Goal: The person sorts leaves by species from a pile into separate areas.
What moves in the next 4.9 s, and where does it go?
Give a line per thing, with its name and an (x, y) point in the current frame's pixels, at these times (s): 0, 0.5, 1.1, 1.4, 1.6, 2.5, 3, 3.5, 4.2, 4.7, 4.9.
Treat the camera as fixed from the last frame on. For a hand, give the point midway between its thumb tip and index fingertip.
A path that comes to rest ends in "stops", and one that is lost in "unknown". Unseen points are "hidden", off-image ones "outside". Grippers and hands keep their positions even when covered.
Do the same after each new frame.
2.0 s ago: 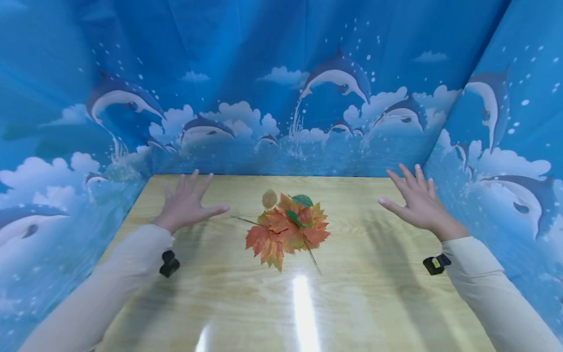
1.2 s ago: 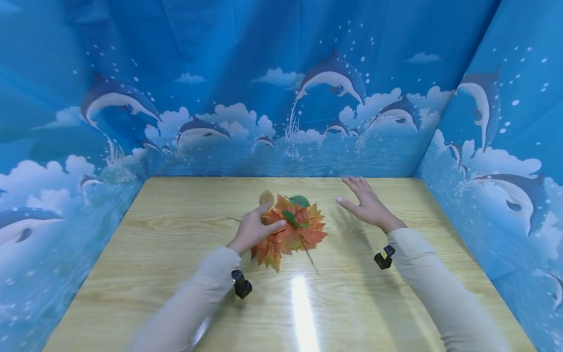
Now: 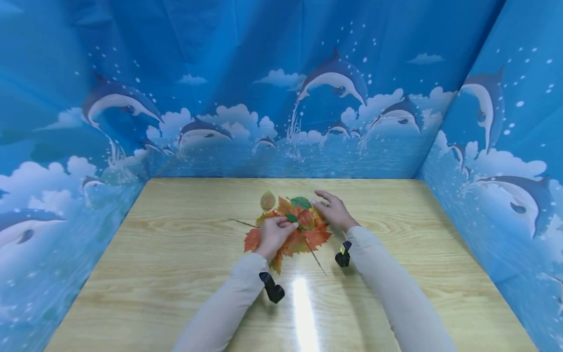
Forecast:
small dark green leaf: (292, 218) (292, 217) (291, 218) (291, 218) (291, 218) (290, 219) (291, 218) (263, 205) (203, 223) (196, 229) (196, 230)
left hand: (291, 221) (294, 223) (295, 225) (297, 225) (296, 226) (294, 226) (293, 225) (260, 214) (199, 229) (193, 238) (192, 236)

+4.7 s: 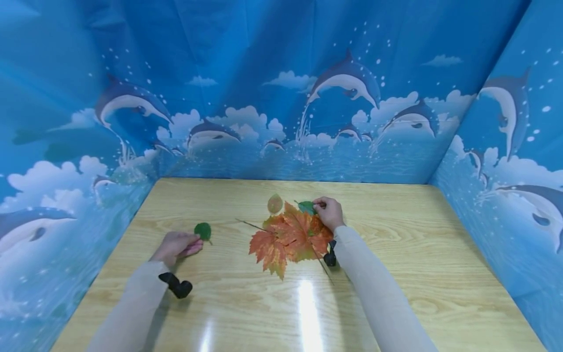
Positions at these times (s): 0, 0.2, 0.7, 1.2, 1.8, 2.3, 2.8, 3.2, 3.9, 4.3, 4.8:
small green serrated leaf: (307, 207) (306, 207) (306, 207) (297, 192) (239, 203) (219, 224) (215, 229) stops
right hand: (313, 204) (312, 204) (313, 204) (303, 188) (244, 204) (223, 227) (219, 233) (218, 234) (218, 235) (217, 236) (236, 215)

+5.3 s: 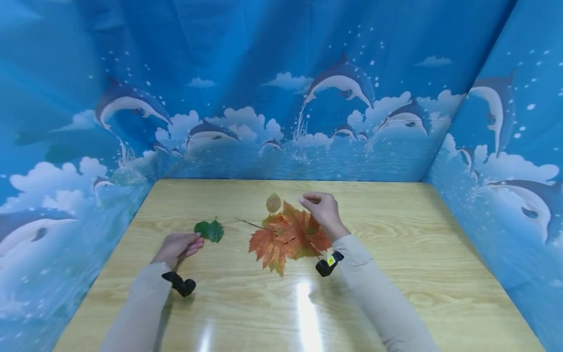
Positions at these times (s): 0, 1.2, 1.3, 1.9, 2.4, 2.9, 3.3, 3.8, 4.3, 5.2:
left hand: (198, 236) (198, 237) (198, 236) (198, 237) (207, 209) (257, 202) (267, 207) stops
right hand: (300, 198) (314, 218) (313, 219) (312, 221) (312, 221) (312, 221) (312, 221) (312, 222) (313, 222) (317, 213)

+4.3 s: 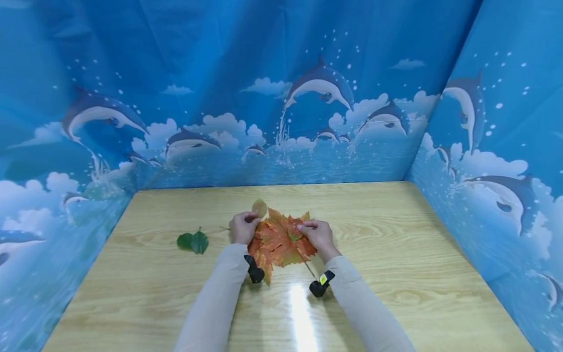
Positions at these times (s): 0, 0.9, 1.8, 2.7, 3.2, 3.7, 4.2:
small red leaf with green patch: (295, 230) (299, 222) (360, 224) stops
small tan-orange leaf: (259, 208) (260, 209) (260, 210) (259, 206) (300, 195) (333, 212) (344, 227)
left hand: (258, 216) (255, 214) (255, 214) (256, 208) (294, 197) (327, 216) (338, 230)
right hand: (299, 227) (303, 217) (365, 219) stops

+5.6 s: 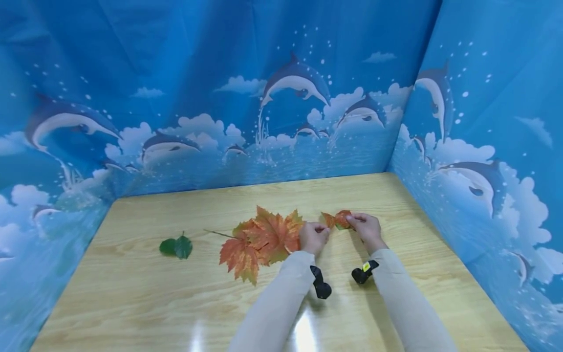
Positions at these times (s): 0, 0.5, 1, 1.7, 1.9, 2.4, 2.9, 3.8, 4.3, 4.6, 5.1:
left hand: (330, 230) (330, 229) (330, 228) (328, 227) (323, 224) (294, 211) (239, 217) (220, 234) stops
right hand: (349, 216) (349, 216) (348, 216) (349, 216) (348, 216) (349, 216) (350, 216) (350, 216) (353, 218) (340, 227) (304, 255)

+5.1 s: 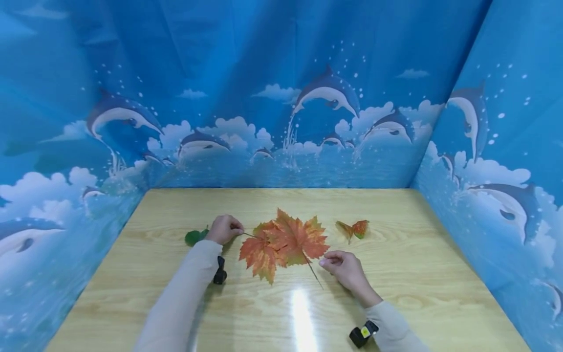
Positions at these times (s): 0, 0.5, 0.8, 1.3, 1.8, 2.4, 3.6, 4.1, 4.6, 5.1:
large orange maple leaf: (263, 250) (263, 251) (264, 250) (263, 250) (264, 249) (262, 248) (251, 201) (271, 231) (278, 239) (277, 240)
left hand: (242, 231) (241, 231) (242, 231) (242, 231) (242, 231) (238, 230) (210, 216) (253, 261) (264, 272) (267, 275)
right hand: (322, 260) (317, 268) (316, 270) stops

